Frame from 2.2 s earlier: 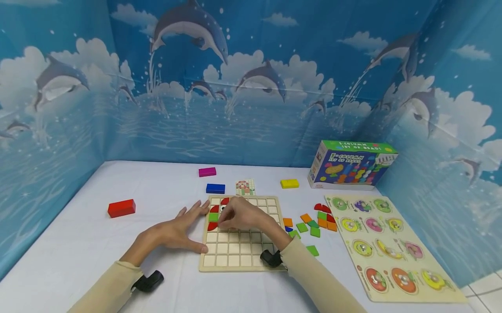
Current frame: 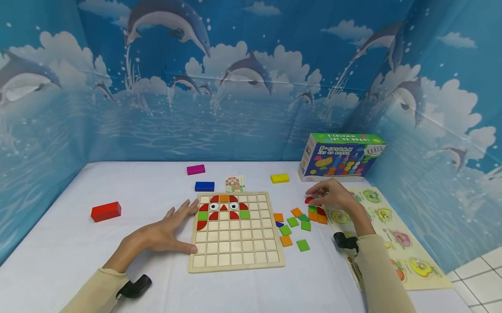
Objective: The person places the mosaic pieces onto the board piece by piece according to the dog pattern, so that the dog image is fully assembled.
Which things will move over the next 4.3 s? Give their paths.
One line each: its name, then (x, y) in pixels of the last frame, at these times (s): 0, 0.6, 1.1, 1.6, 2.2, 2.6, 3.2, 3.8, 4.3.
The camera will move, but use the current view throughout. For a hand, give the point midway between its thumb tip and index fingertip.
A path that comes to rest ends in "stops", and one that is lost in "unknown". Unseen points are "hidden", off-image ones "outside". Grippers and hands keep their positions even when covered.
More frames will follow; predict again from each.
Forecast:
red quarter-circle tile: (308, 200) (308, 201) (309, 201) (309, 200) (307, 193) (278, 206) (228, 224) (218, 226) (211, 225)
right hand: (315, 199) (317, 202) (316, 203) (317, 204) (308, 195) (283, 202) (237, 218) (223, 221) (219, 226)

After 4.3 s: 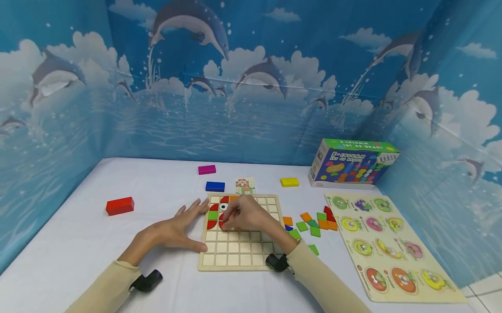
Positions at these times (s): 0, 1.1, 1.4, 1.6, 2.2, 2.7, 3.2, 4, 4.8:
orange square tile: (306, 217) (306, 217) (306, 217) (306, 217) (308, 217) (287, 217) (242, 224) (234, 225) (235, 225)
right hand: (229, 225) (292, 207) (319, 207) (320, 213) (315, 217) (295, 214) (251, 221) (243, 223) (256, 217)

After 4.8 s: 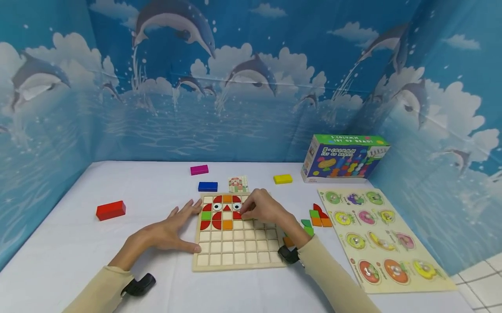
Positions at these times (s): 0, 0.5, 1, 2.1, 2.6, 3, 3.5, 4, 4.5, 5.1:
red quarter-circle tile: (317, 208) (318, 207) (319, 206) (277, 208) (245, 218) (238, 223) stops
right hand: (249, 216) (291, 200) (322, 207) (284, 205) (254, 216) (247, 220) (249, 226) (250, 226) (291, 215) (329, 215)

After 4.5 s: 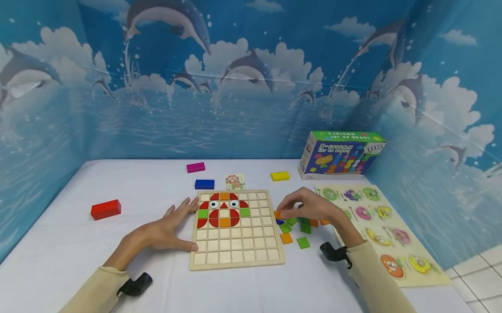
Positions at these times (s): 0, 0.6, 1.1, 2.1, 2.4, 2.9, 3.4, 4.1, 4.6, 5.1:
red quarter-circle tile: (320, 212) (320, 211) (320, 213) (274, 213) (258, 217) (245, 222) (243, 223) (247, 218) stops
right hand: (288, 213) (326, 212) (326, 212) (283, 209) (266, 212) (253, 220) (251, 220) (252, 217) (249, 221) (255, 223)

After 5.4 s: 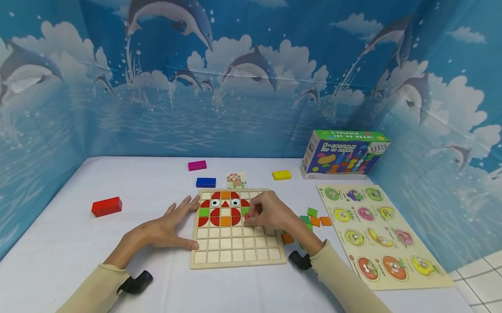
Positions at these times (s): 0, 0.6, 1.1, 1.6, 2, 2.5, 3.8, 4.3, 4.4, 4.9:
green square tile: (293, 220) (293, 220) (293, 220) (293, 220) (293, 220) (293, 220) (250, 225) (226, 232) stops
right hand: (255, 223) (254, 221) (253, 221) (249, 224) (283, 213) (303, 216) (261, 220) (235, 228) stops

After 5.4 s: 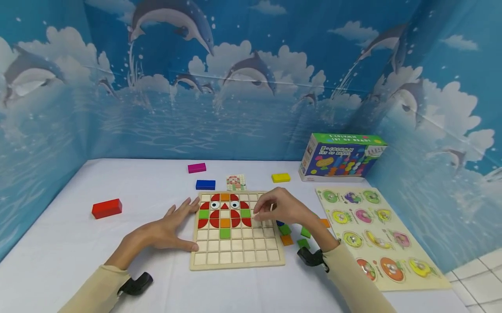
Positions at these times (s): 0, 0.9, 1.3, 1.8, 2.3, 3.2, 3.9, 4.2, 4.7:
orange square tile: (279, 216) (280, 216) (280, 215) (275, 211) (246, 225) (237, 233) stops
right hand: (263, 218) (289, 217) (289, 214) (284, 207) (256, 219) (246, 224) (249, 224) (248, 227) (278, 214)

